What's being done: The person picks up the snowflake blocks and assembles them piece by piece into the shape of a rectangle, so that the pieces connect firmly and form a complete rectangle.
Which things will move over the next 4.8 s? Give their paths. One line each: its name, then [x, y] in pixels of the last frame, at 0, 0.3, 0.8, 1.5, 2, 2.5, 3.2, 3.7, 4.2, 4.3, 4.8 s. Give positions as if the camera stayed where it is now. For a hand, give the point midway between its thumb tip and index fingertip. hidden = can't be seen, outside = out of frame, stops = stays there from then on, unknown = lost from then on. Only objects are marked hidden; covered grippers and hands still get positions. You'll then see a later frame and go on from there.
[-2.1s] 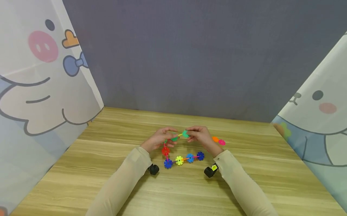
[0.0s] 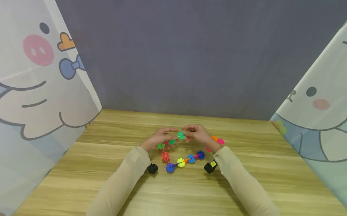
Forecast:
pink snowflake block: [209, 149] [209, 149] [209, 149] [209, 149] [209, 148] [208, 146] [198, 141] [191, 137] [187, 135] stops
right hand: [183, 133] [194, 132] [206, 139] [210, 151] [210, 153] [211, 147] [200, 141] [193, 138] [188, 135] stops

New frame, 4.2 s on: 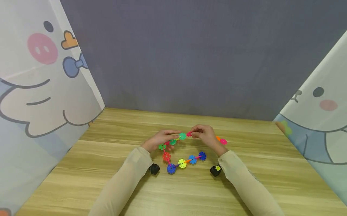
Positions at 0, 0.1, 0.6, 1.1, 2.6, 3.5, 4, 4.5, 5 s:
right hand: [191, 135] [191, 135] [189, 135] [188, 136] [187, 135] [187, 135] [188, 135] [190, 134] [199, 131]

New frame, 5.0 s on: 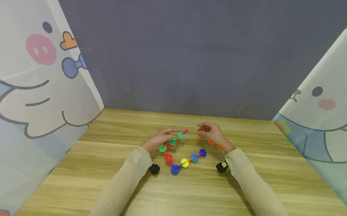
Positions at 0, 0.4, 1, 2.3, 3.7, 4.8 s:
orange snowflake block: [210, 142] [210, 142] [210, 141] [208, 142] [189, 132] [186, 131]
right hand: [198, 131] [207, 130] [210, 140] [207, 143] [191, 131] [187, 129]

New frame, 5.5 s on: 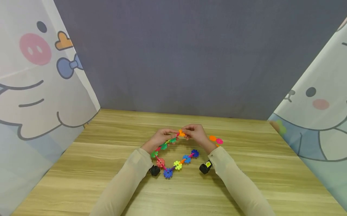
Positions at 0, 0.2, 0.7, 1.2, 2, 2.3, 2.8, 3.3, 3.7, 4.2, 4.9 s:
multicolored snowflake block chain: [167, 161] [167, 162] [167, 162] [169, 162] [169, 161] [169, 160] [170, 160] [170, 161] [172, 161] [174, 162] [177, 163]
orange snowflake block: [182, 134] [181, 134] [181, 132] [180, 130] [174, 128] [172, 127] [171, 127] [172, 128] [171, 128] [173, 128] [175, 129]
orange snowflake block: [216, 147] [216, 147] [216, 147] [216, 147] [216, 147] [216, 147] [216, 146] [215, 146] [210, 142] [199, 139] [187, 134]
left hand: [178, 135] [178, 136] [178, 135] [176, 131] [171, 128] [169, 127] [170, 127] [169, 128] [169, 128] [172, 129] [174, 130]
right hand: [182, 131] [182, 131] [180, 130] [183, 128] [209, 132] [212, 138] [217, 149] [216, 149] [211, 143] [202, 139] [189, 136]

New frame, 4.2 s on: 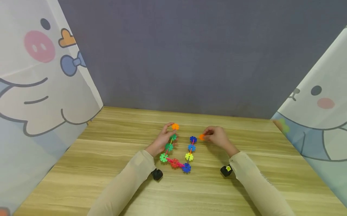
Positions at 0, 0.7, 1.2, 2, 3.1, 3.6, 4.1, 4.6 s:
orange snowflake block: [202, 137] [190, 133] [186, 130] stops
right hand: [204, 138] [192, 135] [188, 132] stops

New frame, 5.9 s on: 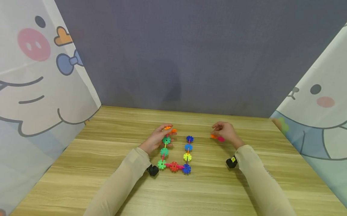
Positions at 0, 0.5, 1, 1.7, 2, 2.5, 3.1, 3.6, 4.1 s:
orange snowflake block: [214, 136] [214, 135] [214, 136] [212, 137] [209, 137] [200, 135] [189, 132] [183, 130] [181, 130]
right hand: [213, 132] [215, 137] [215, 138] [214, 138] [211, 138] [202, 135] [192, 132] [185, 130] [183, 130]

